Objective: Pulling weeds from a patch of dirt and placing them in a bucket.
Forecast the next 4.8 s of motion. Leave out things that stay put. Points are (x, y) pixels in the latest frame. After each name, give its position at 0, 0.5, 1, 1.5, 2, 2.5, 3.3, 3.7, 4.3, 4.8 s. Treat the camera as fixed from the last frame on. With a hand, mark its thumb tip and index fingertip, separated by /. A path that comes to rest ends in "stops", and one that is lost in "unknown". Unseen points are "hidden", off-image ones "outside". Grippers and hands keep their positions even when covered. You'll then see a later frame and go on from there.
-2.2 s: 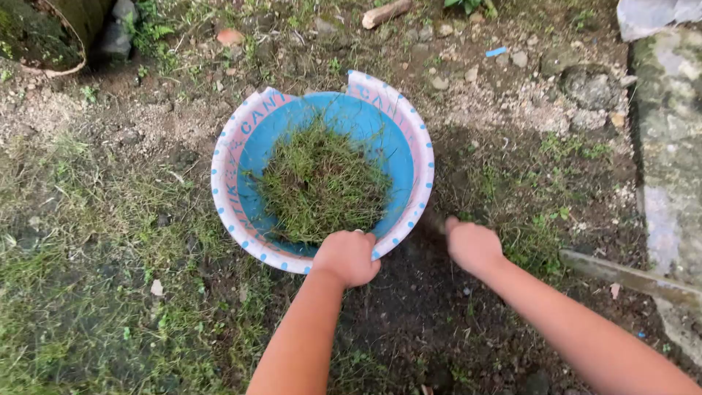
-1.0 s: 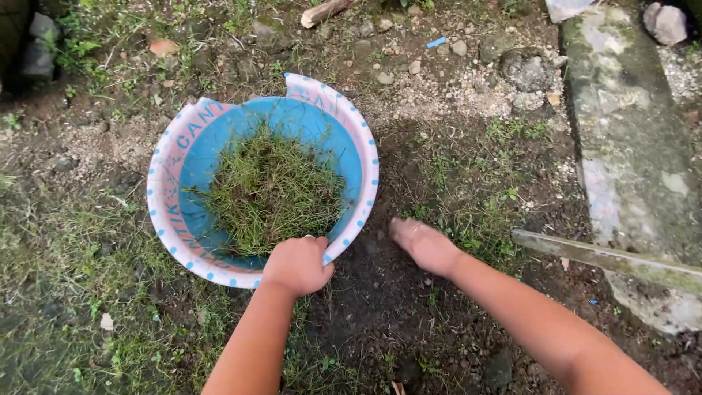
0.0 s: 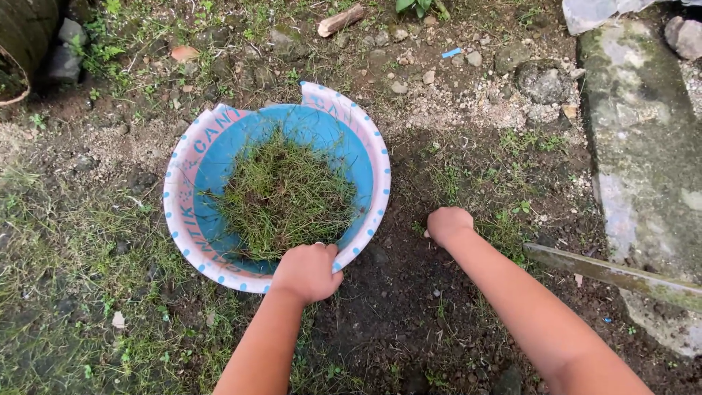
clump of weeds with soil: hidden hidden hidden (443, 221) (440, 227) (447, 235) (410, 225) (408, 227) (427, 208) (370, 168)
right hand: (426, 236)/(444, 234) (437, 231)/(438, 231) (458, 228)/(464, 230) (450, 243)/(453, 234) (453, 240)/(448, 237) (440, 244)/(445, 246) (412, 238)/(406, 221) (420, 233)/(407, 226) (424, 212)/(424, 205) (373, 168)/(371, 156)

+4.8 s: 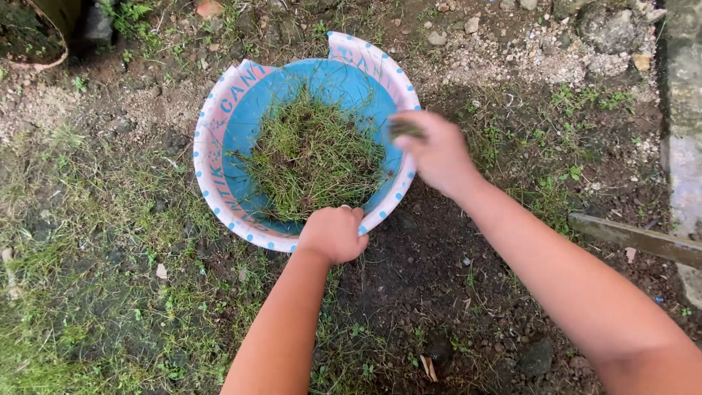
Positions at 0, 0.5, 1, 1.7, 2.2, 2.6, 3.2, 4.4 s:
blue basin with pink dotted rim: (306, 143) (307, 145) (318, 146) (335, 160) (341, 154) (339, 154) (342, 149) (337, 150)
left hand: (361, 238)/(353, 227) (361, 239)/(361, 220) (352, 232)/(354, 226) (375, 256)/(375, 248) (380, 252)/(380, 243) (379, 249)/(379, 241) (384, 246)/(385, 238) (383, 245)/(384, 239)
right hand: (408, 130)/(406, 115) (471, 278)/(455, 270) (515, 241)/(521, 232) (540, 207)/(535, 210) (448, 281)/(485, 304) (476, 246)/(483, 256) (463, 338)/(484, 329) (505, 249)/(532, 233)

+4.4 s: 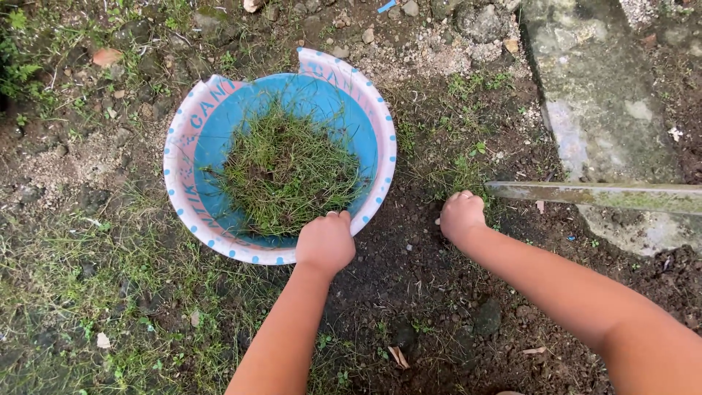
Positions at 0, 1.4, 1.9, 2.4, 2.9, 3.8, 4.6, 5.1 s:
tuft of grass with roots: hidden hidden (423, 202) (458, 210) (455, 222) (441, 219) (447, 225) (455, 231)
right hand: (441, 218)/(458, 200) (403, 101)/(401, 106) (429, 212)/(435, 219) (466, 223)/(469, 221) (479, 228)/(478, 231) (446, 217)/(468, 227) (451, 243)/(460, 233) (453, 239)/(461, 239)

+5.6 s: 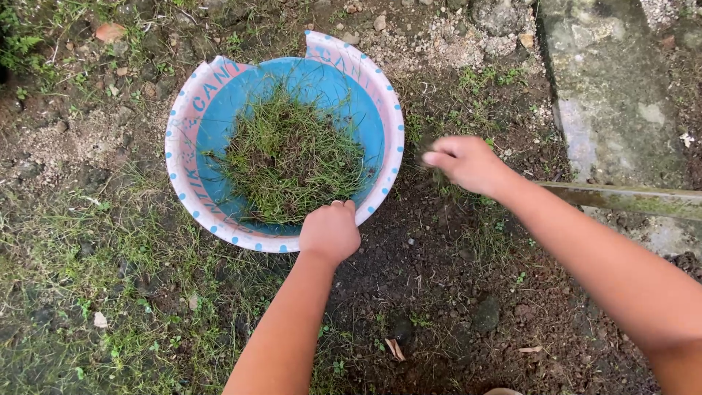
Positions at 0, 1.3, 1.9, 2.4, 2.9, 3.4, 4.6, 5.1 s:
small bunch of weeds: hidden (458, 171) (450, 144) (439, 164) (450, 130) (430, 102) hidden hidden
left hand: (346, 225)/(345, 218) (343, 227)/(342, 217) (349, 228)/(345, 217) (362, 224)/(347, 215) stops
right hand: (425, 161)/(432, 170) (469, 195)/(466, 197) (434, 155)/(455, 152) (433, 175)/(447, 175) (444, 136)/(452, 145) (420, 112)/(426, 114) (433, 170)/(423, 167) (435, 172)/(436, 170)

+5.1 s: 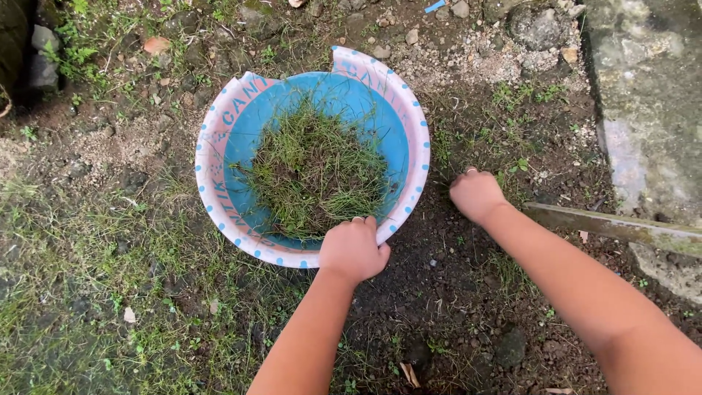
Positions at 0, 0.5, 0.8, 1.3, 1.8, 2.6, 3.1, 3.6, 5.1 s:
right hand: (462, 195)/(464, 193) (469, 184)/(467, 184) (491, 252)/(480, 249) (483, 263)/(515, 273) (487, 257)/(505, 256) (537, 245)/(548, 257) (508, 245)/(517, 250) (511, 229)/(520, 240) (493, 261)/(495, 260)

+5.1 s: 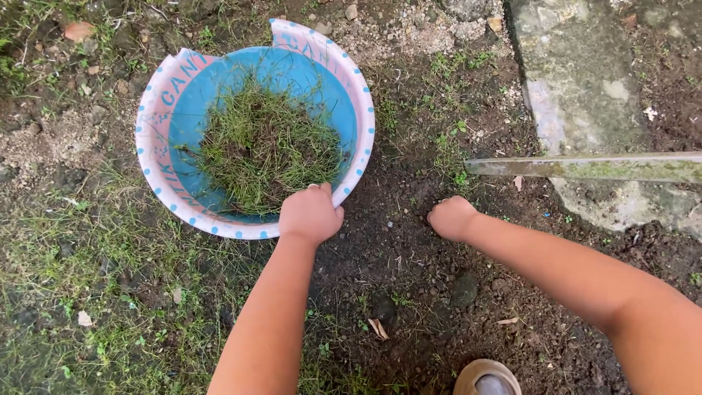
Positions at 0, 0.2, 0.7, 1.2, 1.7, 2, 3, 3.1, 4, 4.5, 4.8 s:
right hand: (442, 223)/(443, 222) (444, 229)/(446, 229) (460, 217)/(496, 240) (461, 224)/(486, 226) (466, 213)/(477, 223) (415, 142)/(419, 151) (465, 227)/(472, 228) (467, 223)/(470, 226) (477, 213)/(476, 210) (505, 205)/(498, 207) (477, 239)/(469, 223)

